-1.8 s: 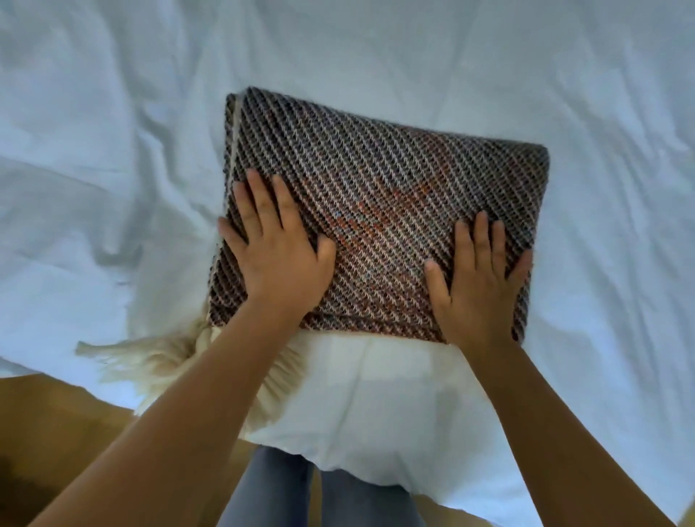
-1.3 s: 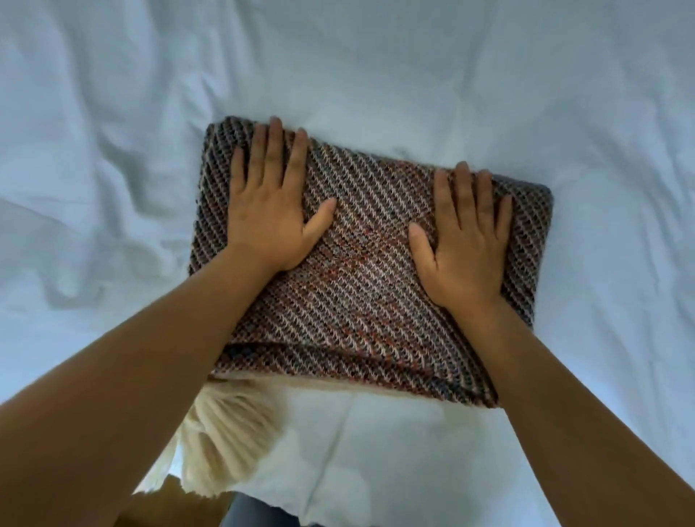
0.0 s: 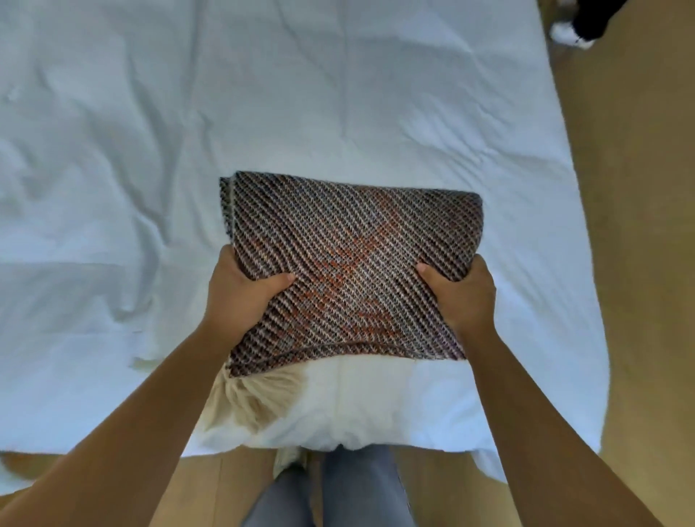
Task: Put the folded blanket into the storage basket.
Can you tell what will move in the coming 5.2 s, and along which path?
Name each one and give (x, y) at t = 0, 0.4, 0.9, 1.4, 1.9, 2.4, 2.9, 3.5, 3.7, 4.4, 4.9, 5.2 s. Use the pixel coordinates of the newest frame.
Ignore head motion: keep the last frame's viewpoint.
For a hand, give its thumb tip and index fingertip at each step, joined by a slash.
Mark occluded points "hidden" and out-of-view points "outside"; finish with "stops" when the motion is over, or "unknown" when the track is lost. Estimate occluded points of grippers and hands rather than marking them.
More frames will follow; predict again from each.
small folded woven blanket with tassels: (355, 272) (580, 466) outside outside hidden hidden hidden hidden hidden hidden hidden hidden
left hand: (294, 271)/(250, 242) (518, 424)/(479, 353) outside outside unknown
right hand: (419, 262)/(451, 254) (689, 518)/outside outside unknown

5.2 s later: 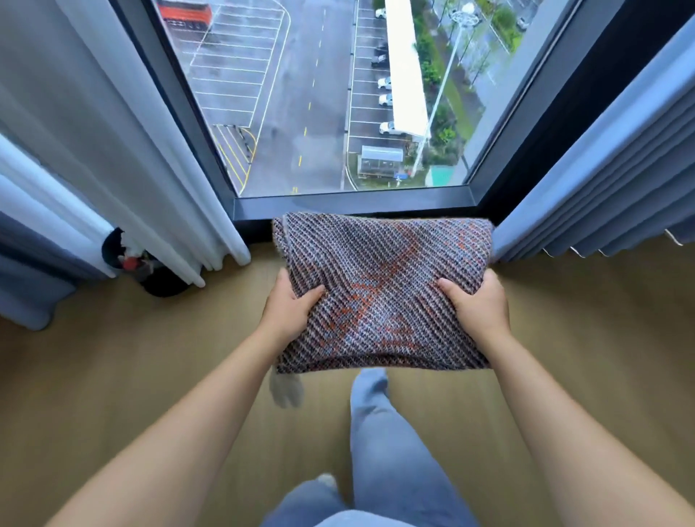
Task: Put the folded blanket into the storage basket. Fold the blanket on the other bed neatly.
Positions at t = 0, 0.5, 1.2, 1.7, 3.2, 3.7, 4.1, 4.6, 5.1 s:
small folded woven blanket with tassels: (383, 293) (365, 162) (338, 240) (337, 238) (337, 238) (337, 238) hidden hidden hidden
left hand: (322, 285)/(304, 270) (331, 187)/(320, 177) (315, 262)/(308, 258) (336, 267)/(325, 238) (411, 208)/(417, 204) (693, 419)/outside outside unknown
right hand: (439, 277)/(460, 273) (401, 167)/(410, 167) (369, 250)/(372, 248) (347, 264)/(349, 236) (428, 212)/(441, 205) (683, 484)/outside outside unknown

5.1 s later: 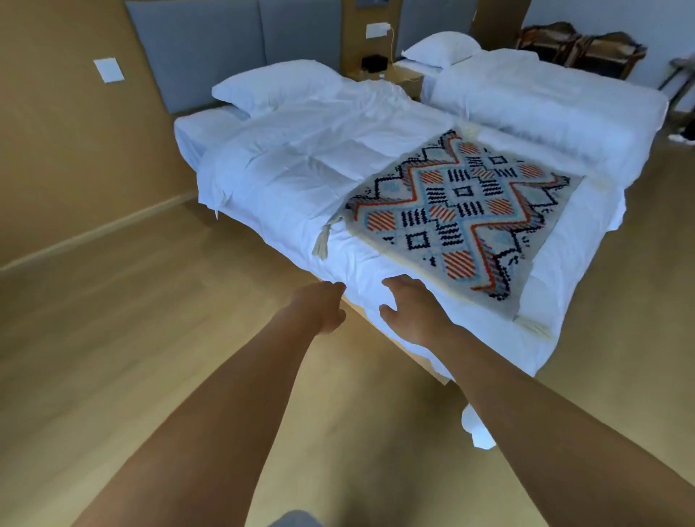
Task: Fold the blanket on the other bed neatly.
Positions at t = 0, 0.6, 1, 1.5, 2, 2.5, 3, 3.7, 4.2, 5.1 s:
geometric patterned blanket with tassels: (462, 201) (462, 201) (462, 201) (419, 213) (390, 208) (417, 206) (442, 229) (439, 246) (417, 225) (417, 225)
left hand: (342, 305)/(341, 280) (320, 214)/(316, 211) (321, 218)/(322, 219) (336, 218)/(332, 218) (307, 217)/(302, 212) (389, 248)/(399, 244) (462, 302)/(476, 288) (442, 340)/(453, 323) (480, 322)/(479, 309) (568, 203)/(554, 196)
right hand: (380, 304)/(385, 281) (341, 210)/(342, 202) (340, 206)/(341, 206) (339, 211)/(344, 219) (319, 223)/(325, 216) (419, 261)/(427, 257) (491, 309)/(492, 302) (463, 350)/(461, 358) (502, 325)/(499, 321) (585, 206)/(581, 207)

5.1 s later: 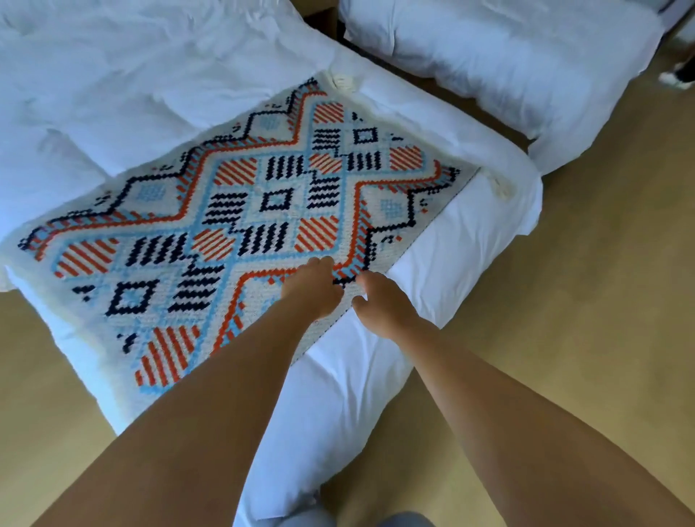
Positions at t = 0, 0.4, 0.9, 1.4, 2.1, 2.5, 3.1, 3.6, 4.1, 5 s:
geometric patterned blanket with tassels: (255, 217) (255, 217) (255, 217) (255, 217) (323, 257) (319, 253) (304, 238) (273, 234) (246, 261) (223, 263)
left hand: (338, 281)/(330, 258) (421, 205)/(406, 191) (453, 128)/(435, 122) (426, 94)/(411, 94) (437, 155)/(418, 159) (431, 160)/(434, 158) (432, 180)/(440, 180) (397, 213)/(411, 218) (310, 305)/(326, 316) (145, 468)/(154, 491)
right hand: (357, 294)/(360, 289) (449, 201)/(442, 182) (481, 118)/(470, 112) (441, 82)/(432, 78) (394, 133)/(394, 135) (401, 138)/(403, 144) (390, 132)/(388, 138) (354, 167)/(355, 175) (274, 226)/(290, 228) (122, 357)/(133, 360)

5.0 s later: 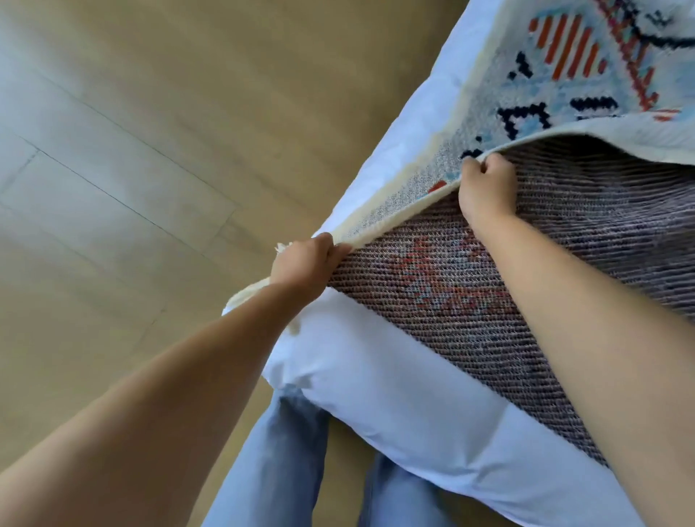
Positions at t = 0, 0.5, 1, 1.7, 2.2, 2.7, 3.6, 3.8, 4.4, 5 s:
geometric patterned blanket with tassels: (554, 206) (531, 215) (567, 196) (561, 177) (616, 175) (667, 162) (663, 116) (654, 101) (663, 42) (656, 43)
left hand: (345, 239)/(323, 257) (323, 233)/(306, 248) (350, 207)/(348, 205) (389, 114)/(401, 118) (532, 90)/(532, 104) outside outside outside outside outside
right hand: (467, 159)/(473, 177) (427, 153)/(433, 169) (404, 162)/(413, 177) (414, 163)/(415, 172) (552, 106)/(537, 137) outside/(692, 105) outside outside outside outside

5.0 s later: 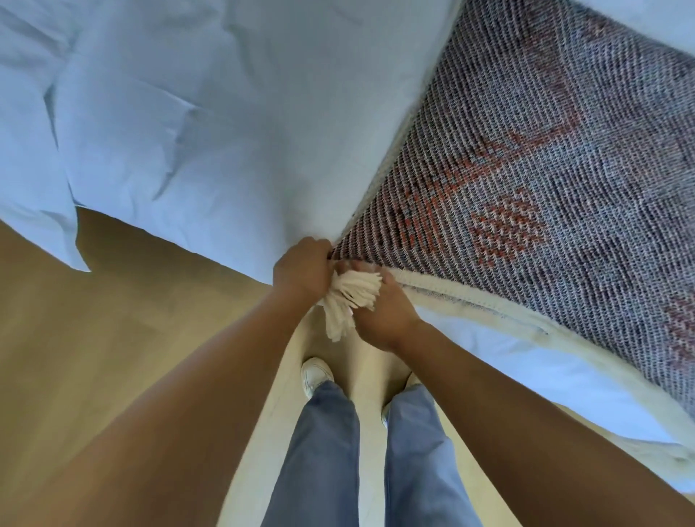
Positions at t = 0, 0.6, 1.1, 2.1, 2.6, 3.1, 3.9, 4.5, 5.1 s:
geometric patterned blanket with tassels: (559, 185) (563, 182) (565, 188) (571, 194) (555, 210) (520, 193) stops
left hand: (328, 255)/(326, 257) (328, 273)/(316, 260) (332, 262)/(324, 275) (360, 232)/(347, 210) (429, 305)/(458, 275) (596, 338)/(589, 300) outside/(691, 305) outside outside
right hand: (349, 300)/(334, 274) (366, 221)/(380, 230) (355, 212)/(358, 230) (471, 320)/(470, 285) (498, 339)/(491, 318) (629, 331)/(639, 322) outside outside outside

